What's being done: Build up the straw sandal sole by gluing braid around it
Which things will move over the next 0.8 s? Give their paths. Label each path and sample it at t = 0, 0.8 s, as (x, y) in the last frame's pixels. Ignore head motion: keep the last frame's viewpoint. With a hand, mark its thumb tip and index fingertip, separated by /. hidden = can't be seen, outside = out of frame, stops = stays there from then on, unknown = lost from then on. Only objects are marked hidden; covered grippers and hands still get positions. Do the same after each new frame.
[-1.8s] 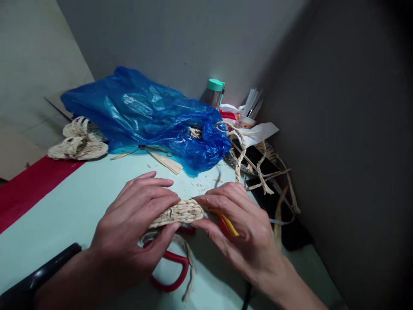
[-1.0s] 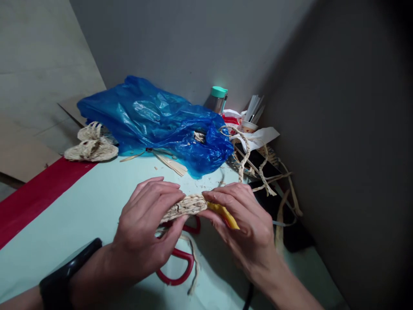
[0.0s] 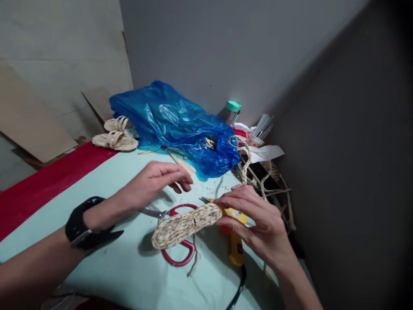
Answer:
left hand: (188, 173)/(192, 183) (203, 207)/(204, 200)
right hand: (217, 220)/(216, 206) (210, 214)/(211, 192)

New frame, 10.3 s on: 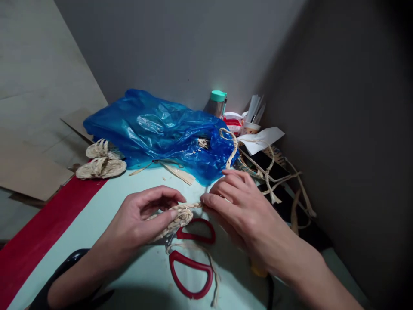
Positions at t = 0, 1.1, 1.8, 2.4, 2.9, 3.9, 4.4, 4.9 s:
woven straw sandal sole with trailing braid: (173, 220) (173, 222) (175, 221) (177, 236) (195, 245) (204, 253) (204, 252) (204, 246)
left hand: (180, 208)/(184, 204) (182, 201)/(180, 191) (181, 198)/(177, 191) (169, 196)/(178, 195) (189, 212)/(190, 201) (193, 221)/(191, 215) (193, 221)/(189, 216) (191, 213)/(188, 206)
right hand: (208, 206)/(202, 210) (199, 218)/(191, 202) (185, 217)/(187, 197) (192, 222)/(183, 203) (200, 230)/(185, 222) (208, 224)/(204, 235) (204, 228)/(203, 244) (203, 231)/(195, 226)

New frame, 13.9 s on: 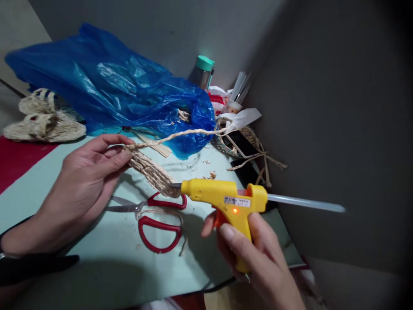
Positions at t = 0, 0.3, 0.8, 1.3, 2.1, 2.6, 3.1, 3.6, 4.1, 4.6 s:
woven straw sandal sole with trailing braid: (152, 172) (151, 170) (166, 201) (166, 204) (166, 206) (161, 205) (160, 195) (168, 185) (162, 192) (172, 189)
yellow hot glue gun: (231, 205) (231, 192) (217, 196) (226, 191) stops
left hand: (138, 148)/(135, 141) (133, 144)/(128, 136) (149, 163)/(146, 159) (155, 169)/(154, 168) (161, 173)/(159, 172) (159, 175)/(157, 173) (156, 173)/(154, 171) (144, 154)/(159, 157) (90, 125)/(103, 130) (162, 189)/(164, 164)
right hand: (221, 216)/(207, 220) (226, 193)/(212, 209) (223, 201)/(225, 207) (180, 187)/(168, 175) (168, 208)/(164, 192) (174, 205)/(165, 189) (155, 203)/(162, 196) (177, 193)/(173, 186) (176, 196)/(168, 185) (179, 195)/(178, 192)

